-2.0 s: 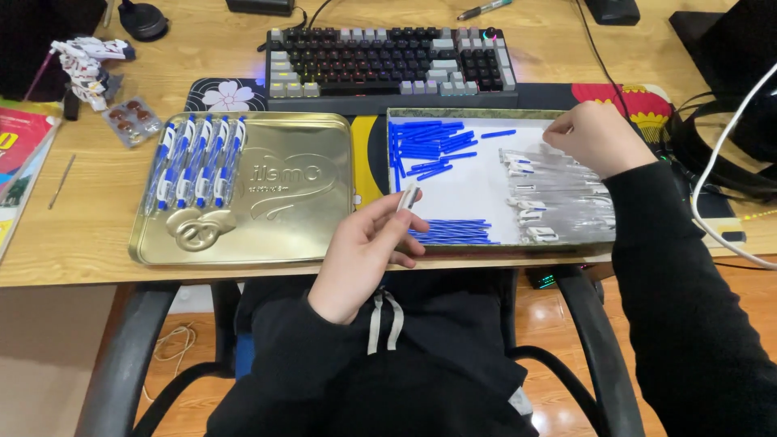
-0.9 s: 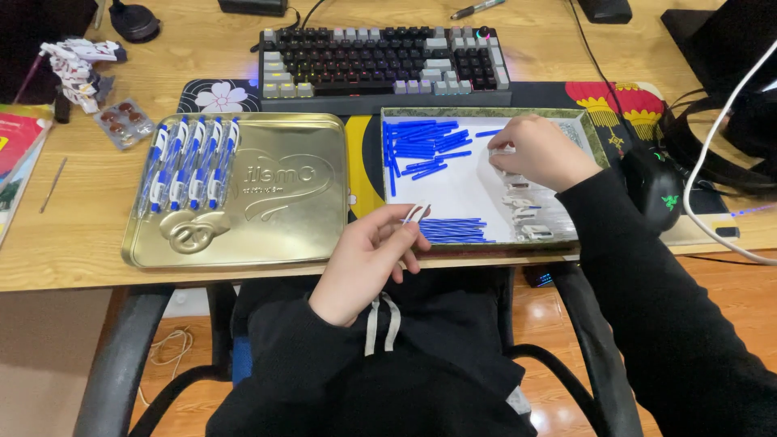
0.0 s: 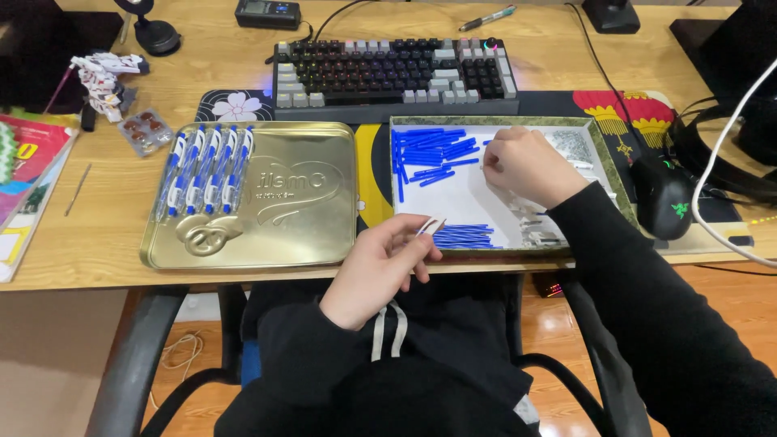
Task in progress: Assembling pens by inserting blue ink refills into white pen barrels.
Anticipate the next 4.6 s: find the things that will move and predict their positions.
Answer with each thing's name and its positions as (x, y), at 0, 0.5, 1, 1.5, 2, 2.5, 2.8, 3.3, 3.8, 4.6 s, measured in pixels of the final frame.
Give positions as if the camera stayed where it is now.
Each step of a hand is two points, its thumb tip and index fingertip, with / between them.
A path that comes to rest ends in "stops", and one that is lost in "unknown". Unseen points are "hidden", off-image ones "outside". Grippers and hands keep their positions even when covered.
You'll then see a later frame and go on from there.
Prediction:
clear pen barrel with white clip: (425, 232) (415, 237) (416, 237) (413, 239) (421, 237) (419, 230) (425, 236) (427, 239) (426, 243) (369, 221)
thin blue ink refill: hidden hidden hidden hidden hidden hidden hidden (451, 229) (442, 213) (448, 202)
left hand: (426, 237)/(438, 222) (435, 234)/(430, 231) (433, 236)/(430, 235) (432, 237)/(431, 236) (433, 237)/(436, 235) (429, 230)/(429, 230) (435, 235)/(436, 233) (437, 242)/(437, 238) (438, 245)/(437, 236) (397, 222)/(393, 221)
right hand: (485, 168)/(493, 167) (463, 232)/(452, 229) (449, 229)/(436, 227) (447, 228)/(432, 224) (442, 219)/(430, 200) (457, 206)/(450, 198) (449, 224)/(449, 218) (448, 231)/(451, 226) (455, 218)/(454, 220) (473, 194)/(461, 189)

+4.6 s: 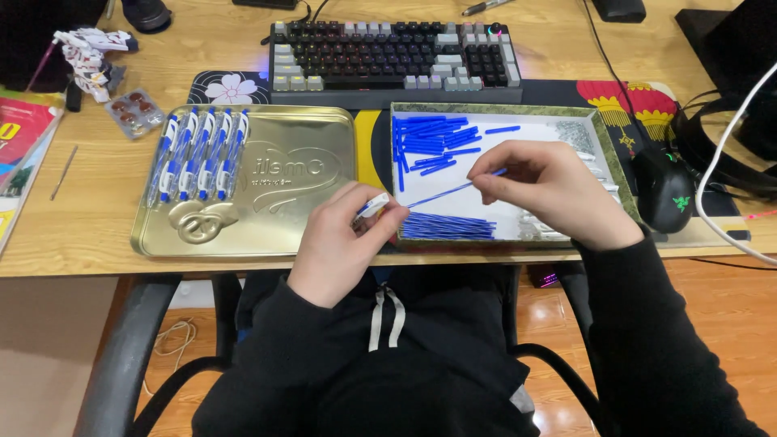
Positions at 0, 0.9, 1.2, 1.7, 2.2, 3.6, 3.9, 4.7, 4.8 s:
clear pen barrel with white clip: (370, 209) (384, 216) (386, 219) (384, 216) (388, 219) (385, 218) (384, 223) (392, 219) (394, 219)
blue pen plunger: (438, 168) (438, 168) (438, 168) (438, 168) (438, 164) (435, 199) (439, 199) (434, 191) (433, 194)
left hand: (399, 211)/(395, 209) (406, 212)/(419, 203) (408, 216)/(412, 204) (406, 213)/(404, 201) (410, 218)/(410, 205) (413, 209)/(409, 201) (412, 212)/(413, 207) (415, 209)/(417, 201) (419, 212)/(417, 203)
right hand: (478, 183)/(466, 178) (517, 144)/(501, 138) (504, 148)/(493, 146) (453, 167)/(443, 152) (448, 172)/(444, 160) (434, 207)/(426, 203) (433, 210)/(422, 203) (440, 192)/(439, 181) (443, 194)/(440, 183)

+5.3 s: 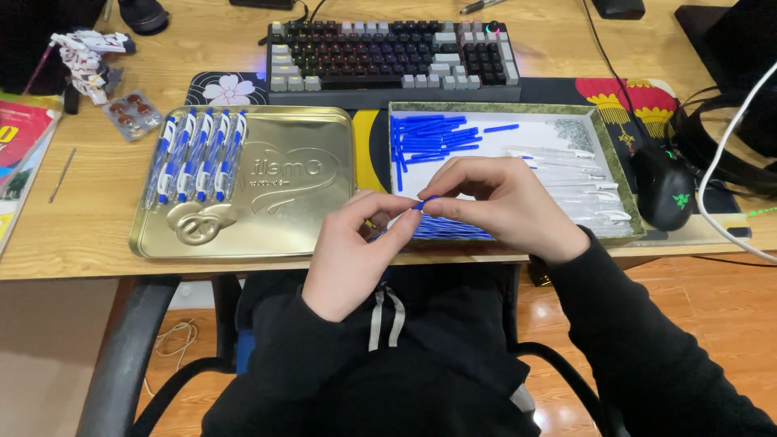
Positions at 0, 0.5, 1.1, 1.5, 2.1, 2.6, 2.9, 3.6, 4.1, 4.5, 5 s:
clear pen barrel with white clip: (396, 222) (404, 215) (437, 216) (413, 201) (418, 211) (419, 210) (428, 227) (339, 167) (313, 179) (321, 178) (261, 151)
blue pen plunger: (425, 204) (418, 207) (466, 203) (449, 190) (454, 197) (453, 194) (412, 179) (297, 137) hidden hidden hidden
left hand: (419, 215)/(418, 207) (419, 214)/(414, 194) (429, 224)/(435, 209) (404, 212)/(407, 204) (412, 220)/(413, 207) (410, 218)/(413, 207) (437, 232)/(436, 222) (335, 168)/(332, 159) (301, 188)/(300, 176) (297, 198)/(303, 182) (259, 177)/(260, 167)
right hand: (425, 210)/(422, 198) (424, 213)/(406, 210) (430, 228)/(418, 149) (498, 151)/(476, 118) (487, 155)/(462, 158) (478, 168)/(458, 146) (452, 206)/(439, 147) (530, 152)/(522, 105) (522, 148)/(513, 109) (510, 152)/(507, 113) (507, 153)/(506, 116)

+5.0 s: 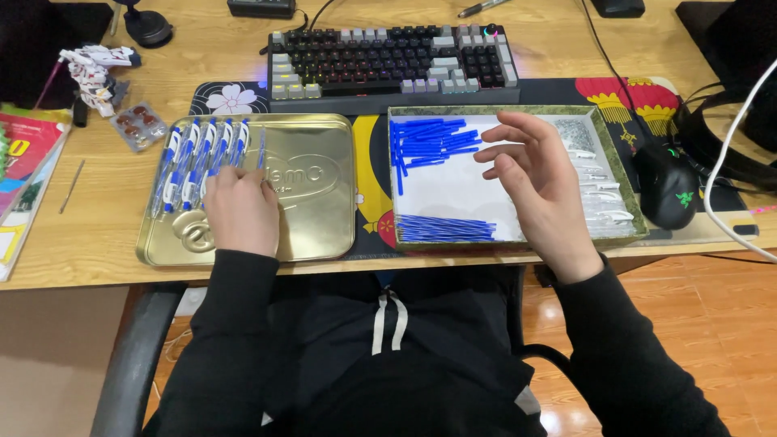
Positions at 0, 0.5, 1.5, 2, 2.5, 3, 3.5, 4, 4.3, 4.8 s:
clear pen barrel with white clip: (261, 158) (247, 148) (232, 163) stops
clear pen barrel with white clip: hidden hidden hidden hidden hidden (564, 198) (559, 175) (439, 232) (417, 226) (431, 229)
left hand: (261, 183)/(262, 174) (254, 176)/(248, 178) (257, 165)/(286, 201) (254, 168)/(270, 143) (291, 175)/(245, 131) (335, 188)/(340, 173) (355, 200)/(369, 195) (440, 241)/(442, 226) (424, 235)/(419, 227) (434, 243)/(433, 228)
right hand: (501, 156)/(500, 119) (499, 154)/(498, 119) (539, 189)/(540, 174) (535, 205)/(538, 193) (535, 213)/(543, 204) (534, 210)/(532, 192) (537, 176)/(537, 172) (456, 204)/(461, 200) (469, 150)/(463, 146) (527, 149)/(526, 145)

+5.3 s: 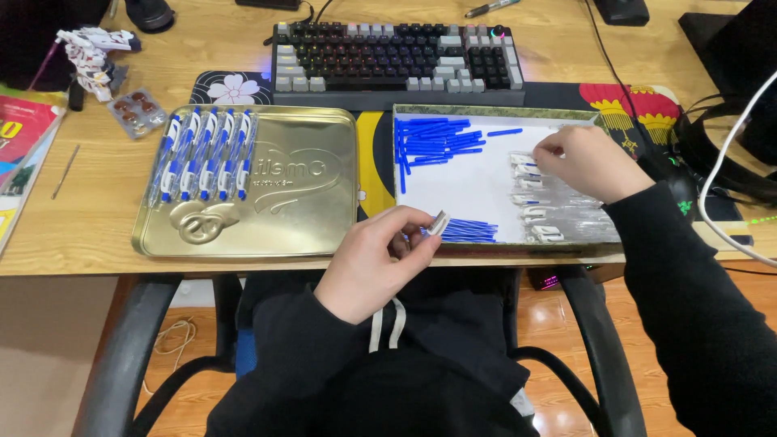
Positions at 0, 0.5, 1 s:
right hand: (537, 154)/(538, 165) (548, 152)/(555, 162) (552, 151)/(563, 171)

